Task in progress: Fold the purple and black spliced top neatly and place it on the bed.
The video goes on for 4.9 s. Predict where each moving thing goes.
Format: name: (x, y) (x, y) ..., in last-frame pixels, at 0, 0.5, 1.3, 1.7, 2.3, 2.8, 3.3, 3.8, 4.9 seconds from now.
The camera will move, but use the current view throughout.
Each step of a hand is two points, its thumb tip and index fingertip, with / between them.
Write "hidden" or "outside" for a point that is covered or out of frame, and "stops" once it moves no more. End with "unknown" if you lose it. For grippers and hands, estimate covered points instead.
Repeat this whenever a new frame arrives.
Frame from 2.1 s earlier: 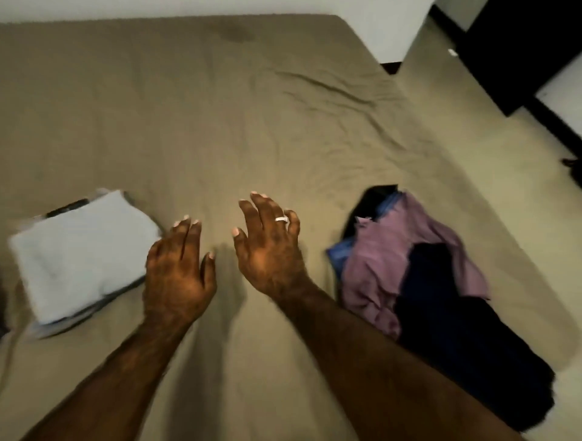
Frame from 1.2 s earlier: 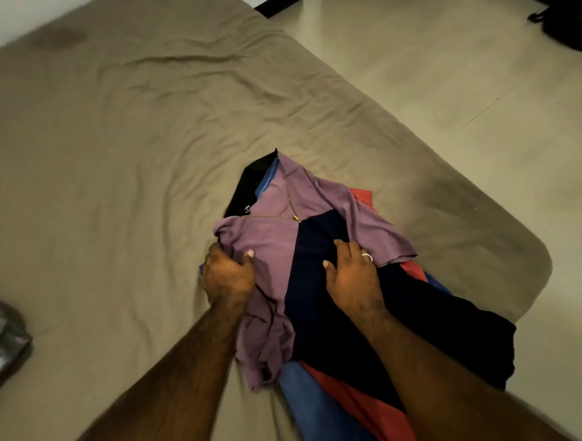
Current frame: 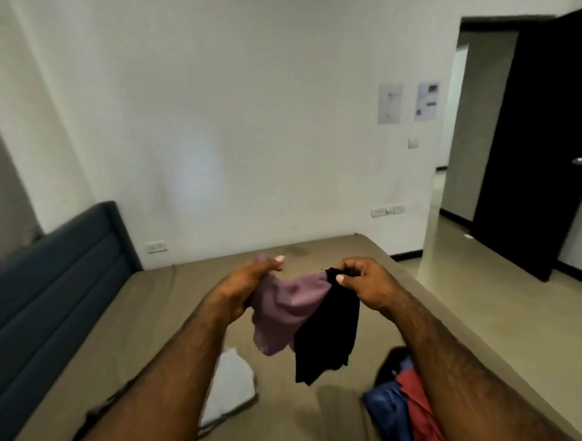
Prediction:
purple and black polo shirt: (311, 318) outside (287, 355) (238, 397) (205, 394) (225, 378) (233, 426) outside outside
left hand: (290, 270)/(284, 273) (205, 318)/(213, 308) (201, 310)/(205, 322) (224, 290)/(226, 293) (174, 308)/(164, 314) (187, 320)/(198, 312) (209, 346)/(206, 352) (186, 367)/(192, 362) (209, 440)/(230, 427)
right hand: (341, 283)/(335, 288) (232, 300)/(215, 304) (279, 287)/(281, 289) (248, 323)/(234, 288) (234, 292)/(230, 312) (258, 321)/(252, 310) (266, 320)/(270, 332) (261, 332)/(264, 348) (311, 401)/(286, 420)

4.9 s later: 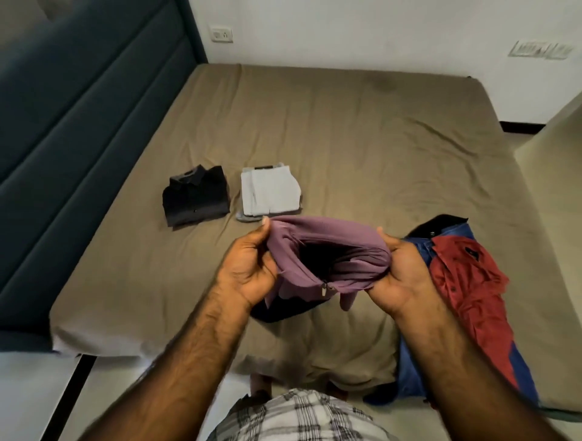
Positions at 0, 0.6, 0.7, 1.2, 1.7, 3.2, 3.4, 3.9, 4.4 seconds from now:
purple and black polo shirt: (314, 277) (312, 270) (311, 269) (300, 259) (304, 253) (315, 169) (330, 120) (342, 78) (330, 151)
left hand: (275, 222)/(293, 220) (269, 220)/(269, 219) (267, 200)/(278, 216) (301, 210)/(304, 175) (274, 192)/(272, 161) (248, 87)/(248, 72) (232, 36)/(226, 14) outside (244, 14)/(250, 16)
right hand: (372, 229)/(343, 234) (371, 234)/(370, 222) (379, 229)/(369, 212) (357, 221)/(363, 209) (354, 222)/(361, 172) (389, 81)/(398, 88) (440, 7)/(439, 13) outside (466, 61)/(454, 60)

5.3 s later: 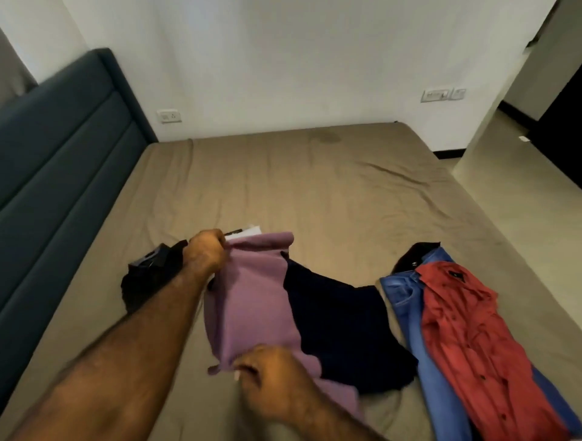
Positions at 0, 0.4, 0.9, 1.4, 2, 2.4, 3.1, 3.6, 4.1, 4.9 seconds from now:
purple and black polo shirt: (309, 323) (276, 357) (289, 359) (286, 363) (282, 362) (285, 347) (289, 349) (295, 347) (299, 346) (303, 338)
left hand: (222, 248)/(224, 244) (211, 399)/(206, 395) outside outside (215, 407)/(216, 425) (213, 382)/(204, 397) (280, 397)/(284, 383) (316, 389)/(314, 376) (357, 379)/(358, 379) (322, 351)/(316, 355)
right hand: (239, 368)/(230, 362) (269, 412)/(266, 423) outside outside (250, 423)/(248, 414) (250, 375)/(255, 370) (331, 393)/(332, 386) (375, 394)/(369, 387) (379, 385)/(374, 375) (387, 335)/(387, 337)

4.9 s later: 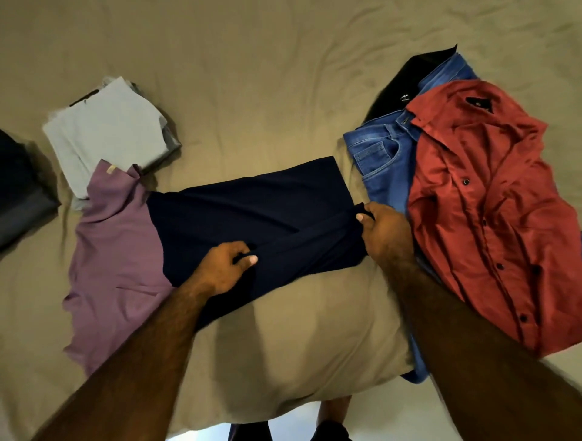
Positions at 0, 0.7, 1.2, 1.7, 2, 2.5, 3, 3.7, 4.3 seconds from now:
purple and black polo shirt: (223, 246) (223, 244) (211, 249) (186, 256) (159, 262) (145, 264) (172, 256) (200, 251) (200, 245)
left hand: (258, 258)/(250, 266) (191, 314)/(187, 310) (140, 357)/(121, 353) (109, 373)/(107, 355) (82, 370)/(91, 354) (63, 335)/(61, 344) (55, 353)/(48, 352) (193, 306)/(178, 279) (127, 309)/(133, 310)
right hand: (364, 215)/(365, 217) (328, 256)/(334, 256) (245, 292)/(249, 301) (133, 306)/(145, 292) (108, 273)/(116, 266) (88, 271)/(89, 247) (183, 299)/(198, 280) (269, 273)/(289, 241) (132, 262)/(131, 242)

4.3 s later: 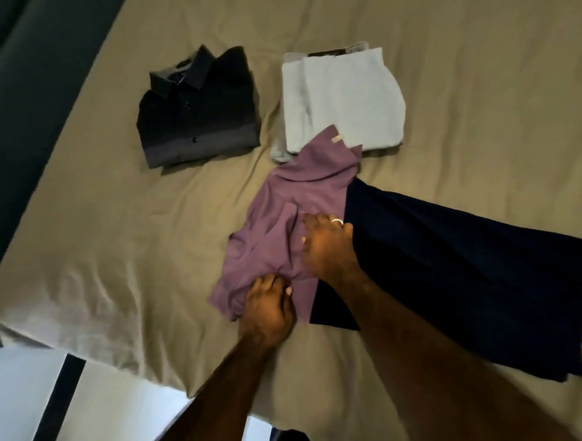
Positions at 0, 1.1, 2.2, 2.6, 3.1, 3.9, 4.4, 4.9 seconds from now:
purple and black polo shirt: (387, 264) (378, 268) (374, 266) (374, 267) (380, 267) (381, 265) (361, 262) (393, 270)
left hand: (285, 288)/(285, 291) (261, 310)/(257, 289) (305, 304)/(302, 294) (321, 289)/(305, 292) (321, 336)/(316, 334) (275, 329)/(272, 316) (335, 257)/(329, 258) (391, 209)/(389, 196)
right hand: (307, 245)/(308, 223) (294, 300)/(308, 285) (323, 293)/(322, 297) (328, 333)/(331, 334) (344, 298)/(348, 307) (315, 304)/(316, 300) (398, 242)/(398, 245) (525, 233)/(522, 226)

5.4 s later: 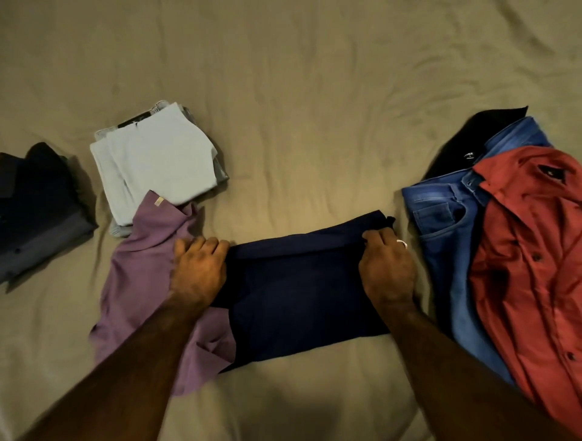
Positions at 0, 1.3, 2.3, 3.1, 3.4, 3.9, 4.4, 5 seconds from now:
purple and black polo shirt: (259, 300) (256, 313) (242, 321) (245, 324) (233, 322) (240, 321) (230, 338) (240, 324)
left hand: (219, 261)/(219, 253) (173, 289)/(175, 295) (120, 306)/(114, 317) (111, 310)/(96, 318) (166, 353)/(152, 312) (150, 358)/(160, 326) (135, 388)/(136, 371) (150, 332)/(144, 314)
right hand: (375, 248)/(372, 239) (205, 266)/(216, 275) (178, 383)/(172, 361) (184, 307)/(180, 316) (207, 312)/(202, 304) (250, 307)/(248, 294) (142, 416)/(158, 363) (206, 307)/(210, 320)

